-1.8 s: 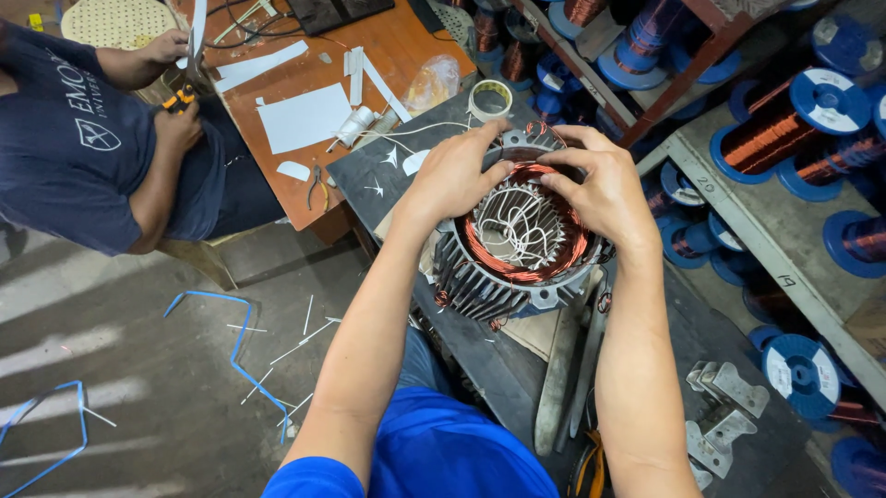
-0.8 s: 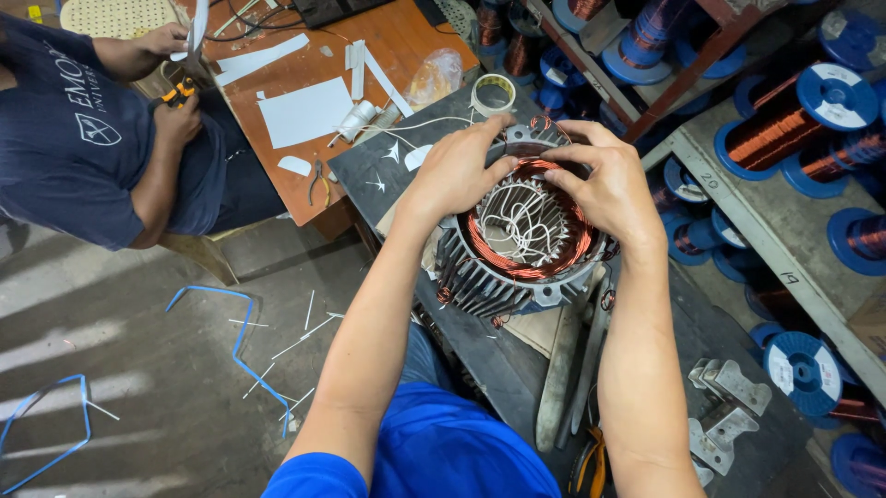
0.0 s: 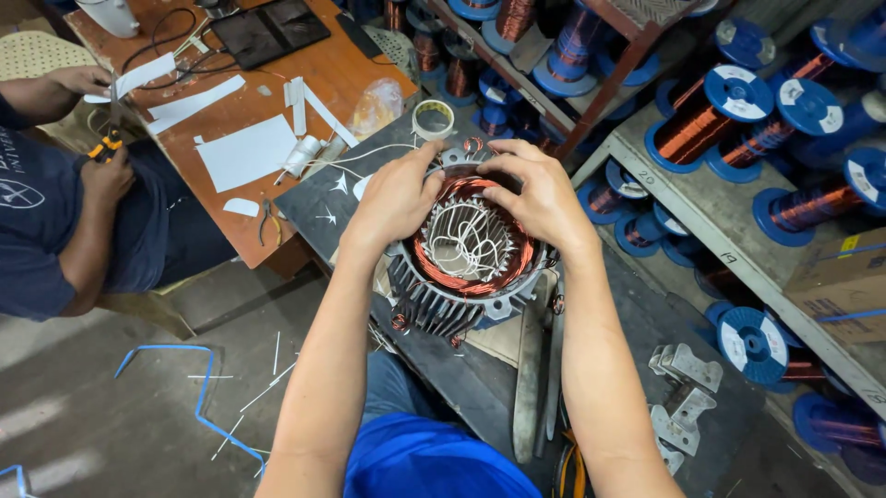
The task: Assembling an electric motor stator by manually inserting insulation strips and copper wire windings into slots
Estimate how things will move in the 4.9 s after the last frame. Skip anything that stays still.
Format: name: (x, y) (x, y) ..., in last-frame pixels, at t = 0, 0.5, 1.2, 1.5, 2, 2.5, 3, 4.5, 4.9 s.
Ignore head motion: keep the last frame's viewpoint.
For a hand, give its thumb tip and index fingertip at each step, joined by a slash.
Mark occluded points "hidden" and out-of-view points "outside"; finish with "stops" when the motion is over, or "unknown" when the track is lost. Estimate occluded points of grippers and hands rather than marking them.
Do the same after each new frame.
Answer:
left hand: (442, 175)/(444, 147) (450, 176)/(445, 144) (451, 186)/(444, 143) (450, 183)/(449, 143) (454, 183)/(448, 150) (454, 175)/(450, 147) (448, 172)/(449, 145) (335, 227)/(310, 216) (338, 233)/(319, 228)

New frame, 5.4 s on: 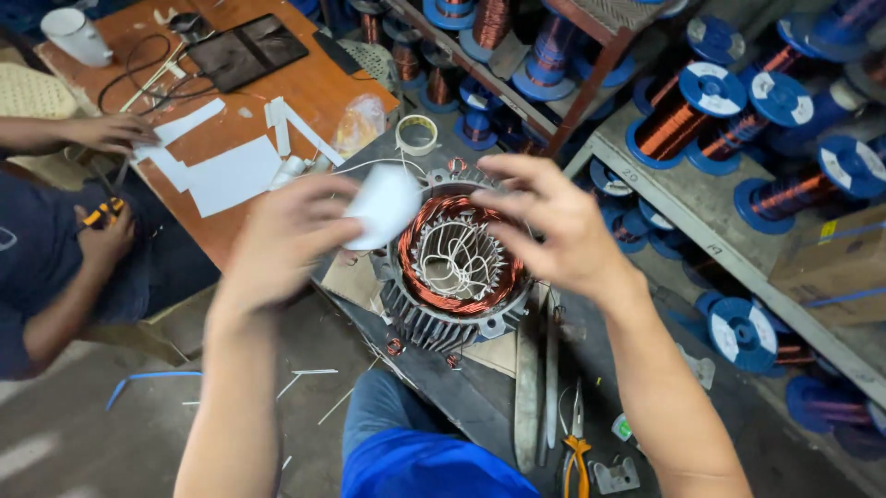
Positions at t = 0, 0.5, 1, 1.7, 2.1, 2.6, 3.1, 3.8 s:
small curved white insulation paper piece: (383, 206) (468, 209) (463, 200) (457, 190) (445, 200) (442, 206) hidden hidden
left hand: (372, 225)/(364, 190) (471, 204)/(471, 180) (426, 201)/(428, 179) (440, 194)/(436, 188) (430, 209)/(436, 202) (440, 222)/(437, 208) (441, 211)/(437, 199) (443, 201)/(442, 190)
right hand: (488, 224)/(475, 198) (487, 203)/(482, 210) (466, 194)/(466, 193) (465, 189)/(452, 170) (464, 184)/(456, 189) (463, 191)/(461, 202) (468, 185)/(470, 192) (473, 193)/(484, 205)

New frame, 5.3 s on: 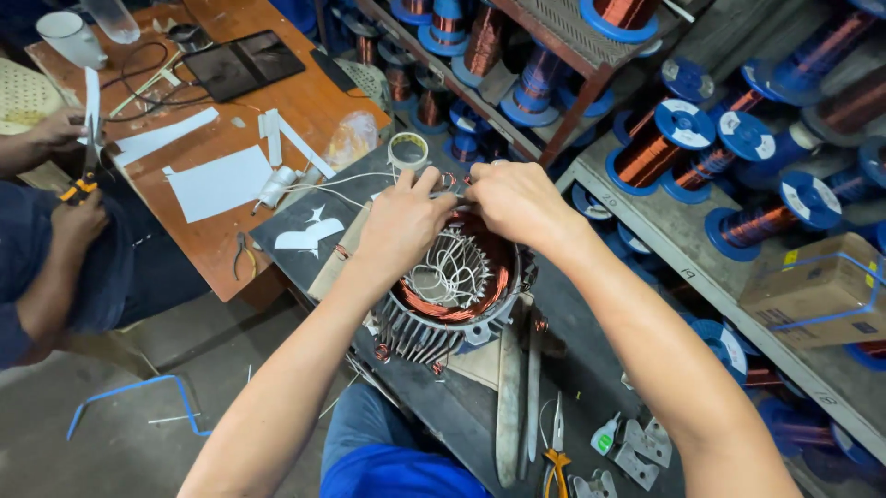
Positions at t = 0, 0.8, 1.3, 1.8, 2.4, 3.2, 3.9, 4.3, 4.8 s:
right hand: (486, 204)/(487, 212) (482, 209)/(478, 217) (472, 202)/(473, 214) (482, 206)/(483, 215) (465, 204)/(471, 214) (466, 202)/(472, 212) (478, 214)/(482, 220) (458, 211)/(466, 222) (468, 221)/(469, 214)

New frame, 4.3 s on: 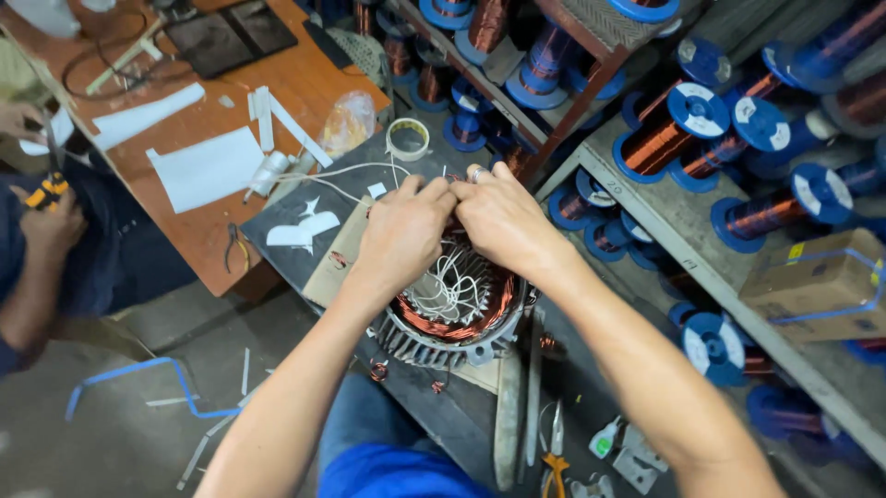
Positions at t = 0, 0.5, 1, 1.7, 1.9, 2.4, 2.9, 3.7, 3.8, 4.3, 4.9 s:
left hand: (443, 217)/(447, 214) (455, 223)/(445, 217) (448, 225)/(444, 219) (450, 225)/(440, 220) (451, 224)/(441, 220) (447, 229)/(437, 226) (441, 226)/(444, 225) (457, 222)/(450, 210) stops
right hand: (460, 215)/(468, 228) (469, 225)/(470, 217) (475, 216)/(481, 220) (474, 221)/(479, 219) (472, 226)/(477, 227) (462, 221)/(472, 220) (460, 211)/(468, 219) (483, 226)/(485, 223) (483, 221)/(485, 223) (486, 215)/(491, 229) (467, 233)/(473, 224)

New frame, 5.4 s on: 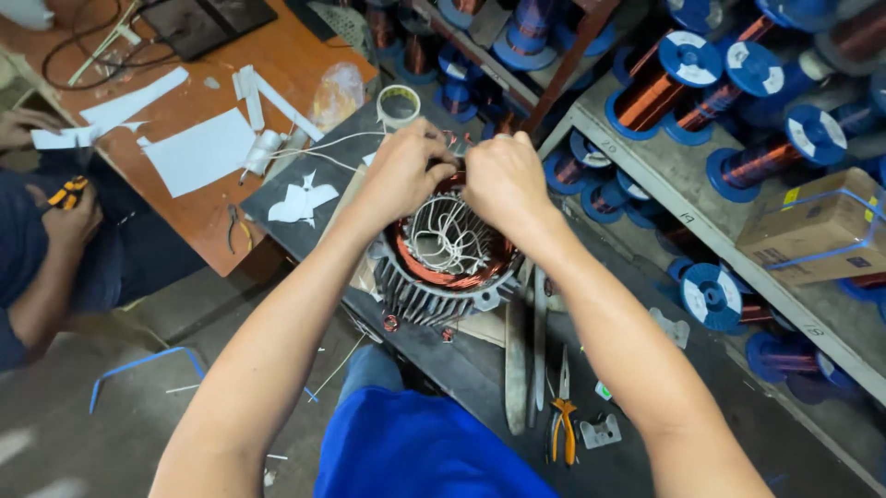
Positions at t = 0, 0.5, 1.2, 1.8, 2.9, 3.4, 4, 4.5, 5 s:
right hand: (468, 173)/(478, 177) (478, 177)/(479, 177) (475, 177)/(463, 183) (473, 177)/(467, 181) (473, 185)/(467, 185) (478, 188)/(468, 188) (480, 188)/(469, 176) (466, 185)/(467, 179) (468, 188)/(466, 174)

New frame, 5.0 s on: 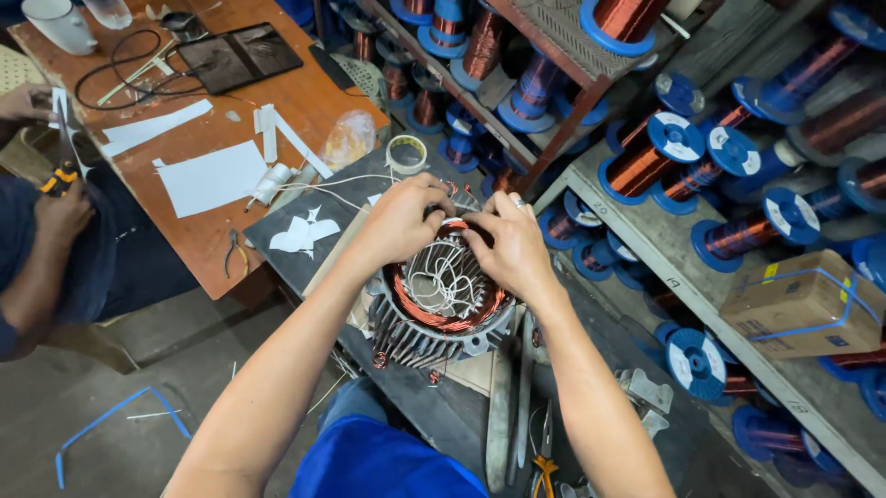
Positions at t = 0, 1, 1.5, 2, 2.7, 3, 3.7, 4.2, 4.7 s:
left hand: (443, 215)/(446, 217) (461, 220)/(461, 215) (464, 221)/(461, 216) (458, 219)/(453, 213) (450, 218)/(451, 216) (448, 221)/(450, 219) (450, 217)/(455, 202) (332, 277)/(322, 247) unknown
right hand: (464, 235)/(463, 222) (476, 227)/(479, 225) (477, 234)/(483, 240) (478, 228)/(471, 224) (465, 219)/(466, 222) (468, 213)/(471, 216) (447, 224)/(456, 220) (442, 232)/(446, 223) (466, 215)/(455, 213)

